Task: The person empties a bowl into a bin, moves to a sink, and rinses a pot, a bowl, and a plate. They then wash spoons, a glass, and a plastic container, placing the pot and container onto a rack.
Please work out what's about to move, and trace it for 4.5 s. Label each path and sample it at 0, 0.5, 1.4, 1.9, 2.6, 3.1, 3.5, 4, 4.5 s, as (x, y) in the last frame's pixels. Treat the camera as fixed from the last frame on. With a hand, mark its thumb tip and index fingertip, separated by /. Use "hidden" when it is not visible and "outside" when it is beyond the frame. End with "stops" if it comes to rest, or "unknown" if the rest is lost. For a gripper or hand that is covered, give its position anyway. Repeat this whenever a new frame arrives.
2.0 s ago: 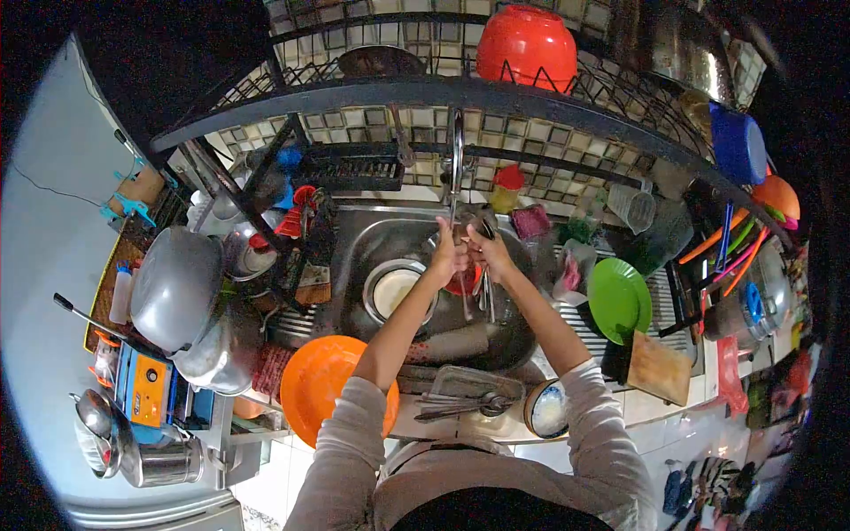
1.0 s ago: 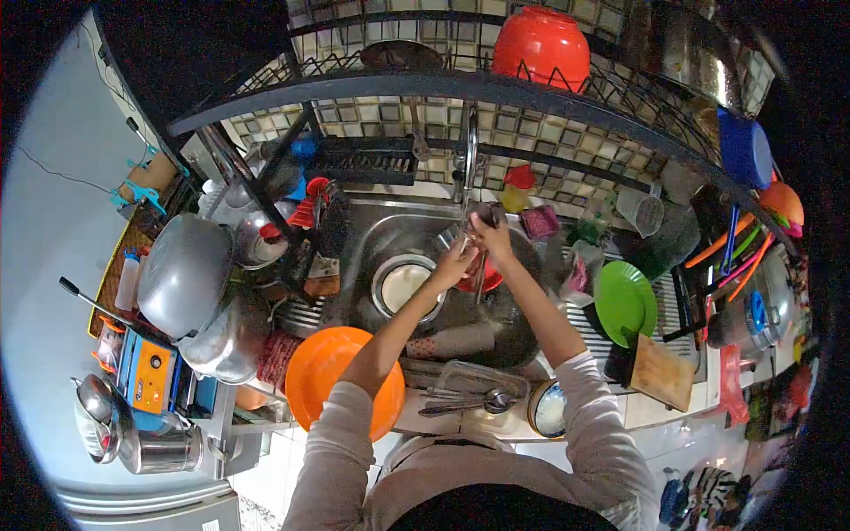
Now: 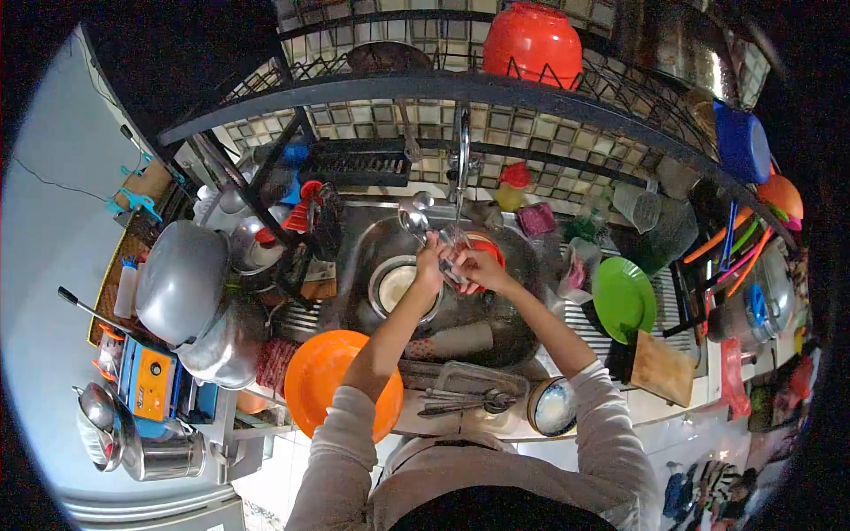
bunch of large metal spoons: (432, 243) (428, 233) (449, 249) (445, 244) (470, 250) (448, 246) (454, 249) (459, 253) (449, 264)
left hand: (429, 229)/(440, 235) (426, 216)/(434, 224) (452, 228)/(460, 225) (447, 229)/(457, 230) (473, 246)/(476, 253) (447, 241)/(454, 249) (452, 240)/(458, 251) (460, 242)/(469, 252) (456, 248)/(458, 268)
right hand: (456, 269)/(456, 269) (457, 265)/(451, 257) (457, 258)/(455, 257) (455, 262)/(450, 269) (462, 232)/(457, 232) (459, 229)/(459, 225) (461, 221)/(469, 215) (456, 230)/(457, 215) (435, 245)/(457, 219)

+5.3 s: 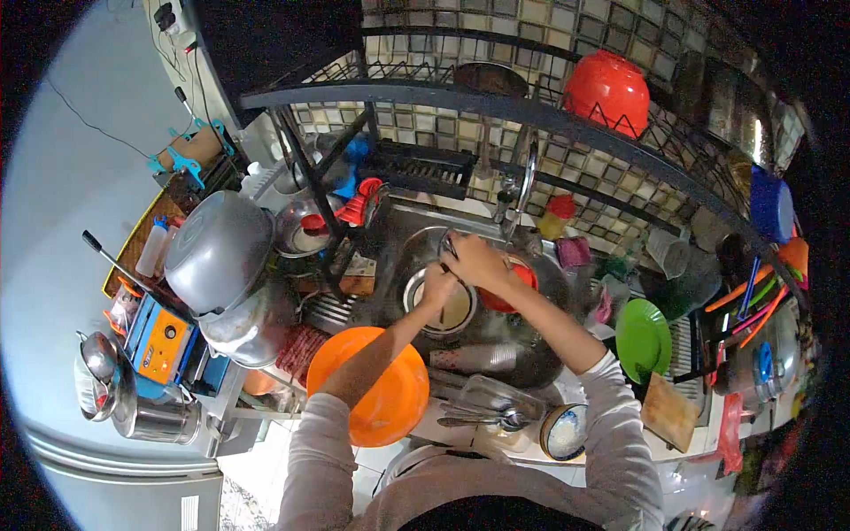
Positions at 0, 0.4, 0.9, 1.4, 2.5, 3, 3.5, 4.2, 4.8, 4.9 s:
bunch of large metal spoons: (445, 268) (407, 255) (394, 265) (389, 264) (390, 265) (389, 265) (391, 266) stops
single small spoon: hidden (413, 237) (404, 194) (370, 148) hidden (381, 149) (392, 174) (380, 175) (393, 170) hidden
left hand: (459, 269)/(460, 271) (420, 249)/(423, 263) (400, 261)/(406, 272) (393, 259)/(401, 265) stops
right hand: (445, 257)/(457, 238) (415, 239)/(425, 237) (432, 160)/(418, 152) (379, 163)/(377, 151) (354, 167)/(370, 164) (372, 140)/(393, 142) (394, 151)/(401, 163) (379, 156)/(387, 166) (393, 155)/(402, 165) (396, 151)/(406, 162)

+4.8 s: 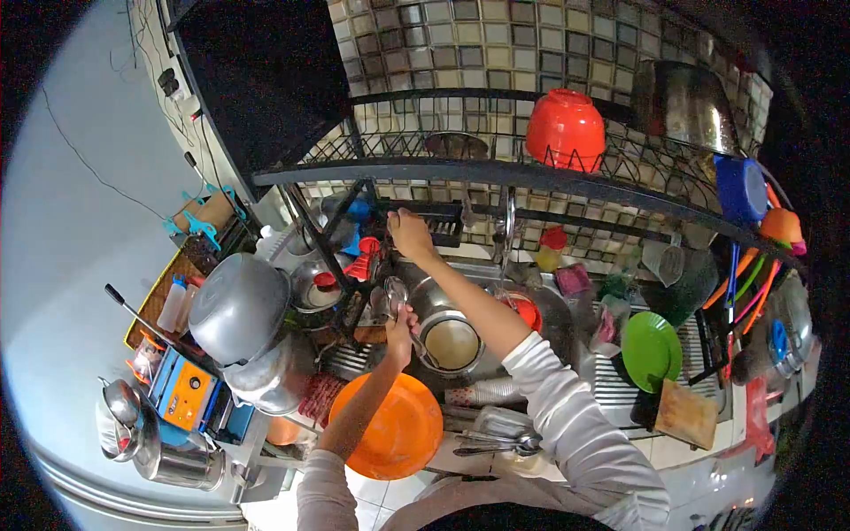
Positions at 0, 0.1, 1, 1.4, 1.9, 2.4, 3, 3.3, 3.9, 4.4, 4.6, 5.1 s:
bunch of large metal spoons: (401, 312) (401, 313) (495, 316) (506, 313) (491, 323) (497, 291) (486, 272) (506, 293) (513, 294) (579, 284) (626, 260) (633, 122)
left hand: (402, 304)/(409, 311) (401, 306)/(408, 312) (512, 329)/(510, 339) (519, 311)/(522, 327) (506, 316)/(510, 324) (498, 276)/(506, 285) (489, 270)/(483, 274) (512, 282)/(514, 292) (507, 286)/(503, 281) (499, 279)/(506, 284) (510, 295)/(516, 298) (503, 314)/(508, 319)
right hand: (389, 214)/(398, 222) (390, 212)/(400, 220) (528, 321)/(521, 324) (516, 360)/(507, 346) (509, 355)/(513, 337) (511, 315)/(514, 305) (481, 286)/(483, 281) (516, 306)/(520, 299) (518, 312)/(526, 306) (605, 305)/(599, 284) (659, 299)/(656, 270) (642, 136)/(665, 134)

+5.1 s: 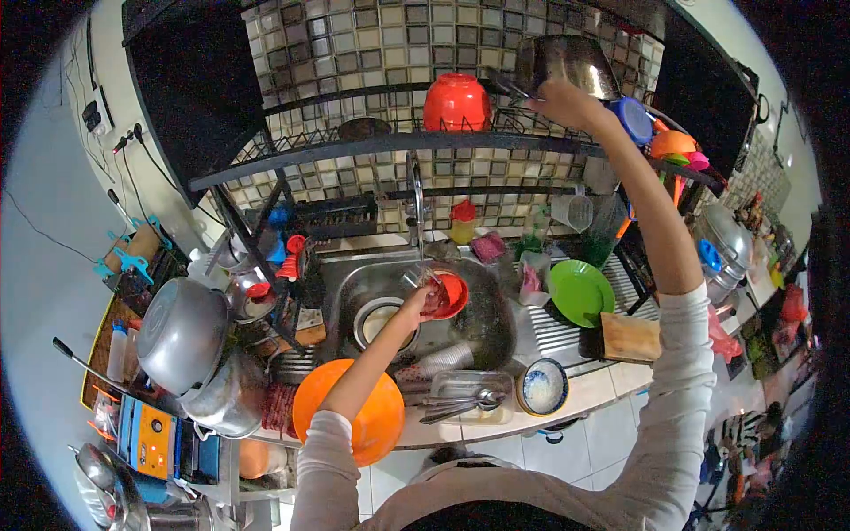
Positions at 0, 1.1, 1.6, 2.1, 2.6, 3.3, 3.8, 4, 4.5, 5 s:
bunch of large metal spoons: (521, 93) (525, 111) stops
bunch of metal tablespoons: (462, 405) (462, 405) (462, 405) (449, 403) (437, 326) (414, 281) (404, 289) stops
left hand: (430, 285)/(436, 290) (442, 296)/(443, 299) (428, 330)/(422, 325) (445, 329)/(441, 323) (435, 286)/(449, 312) (415, 283)/(422, 287) (412, 283)/(412, 286) (409, 283)/(410, 287) (407, 276)/(419, 286) (408, 276)/(413, 280)
right hand: (524, 97)/(546, 94) (541, 132)/(559, 114) (492, 331)/(488, 319) (474, 411)/(463, 398) (456, 327)/(446, 319) (402, 247)/(401, 252) (408, 269)/(406, 261) (409, 265)/(407, 264) (413, 257)/(407, 261) (414, 263)/(413, 259)

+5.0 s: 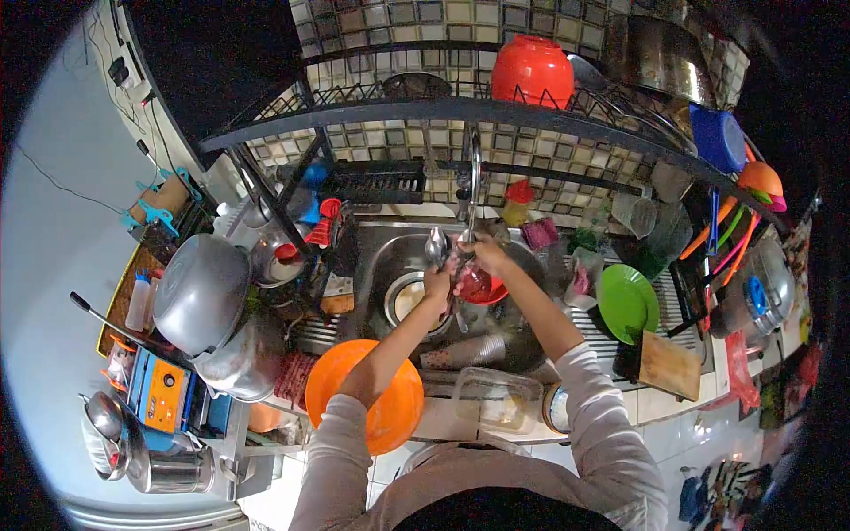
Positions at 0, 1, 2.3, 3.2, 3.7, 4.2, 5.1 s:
bunch of metal tablespoons: (444, 272) (449, 276) (459, 263) (460, 269) (459, 279) stops
left hand: (451, 258)/(456, 263) (459, 266)/(459, 272) (437, 236)/(461, 274) (468, 272)/(469, 266) (469, 266)/(470, 278) (460, 258)/(465, 263) (444, 251)/(457, 272)
right hand: (460, 243)/(459, 238) (462, 249)/(461, 244) (456, 253)/(456, 246) (447, 244)/(465, 230) (465, 231)/(458, 224) (456, 244)/(459, 240) (449, 246)/(444, 250)

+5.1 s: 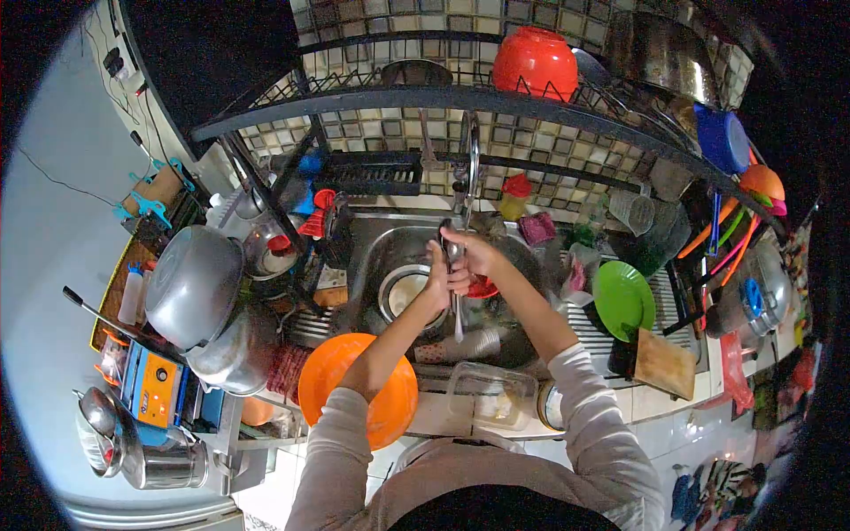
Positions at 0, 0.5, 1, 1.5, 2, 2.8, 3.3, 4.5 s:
bunch of metal tablespoons: (456, 272) (453, 265) (475, 239) (469, 246) (463, 264) (464, 271) (496, 259) (544, 226)
left hand: (440, 244)/(453, 266) (454, 245)/(457, 263) (472, 246)/(476, 253) (469, 253)/(474, 266) (460, 259)/(470, 276) (462, 246)/(470, 260) (459, 234)/(463, 234) (473, 270)/(477, 272)
right hand: (445, 239)/(440, 243) (456, 218)/(442, 219) (481, 208)/(472, 216) (464, 219)/(465, 229) (464, 223)/(455, 219) (459, 244)/(451, 257) (492, 249)/(491, 266) (563, 252)/(571, 229)

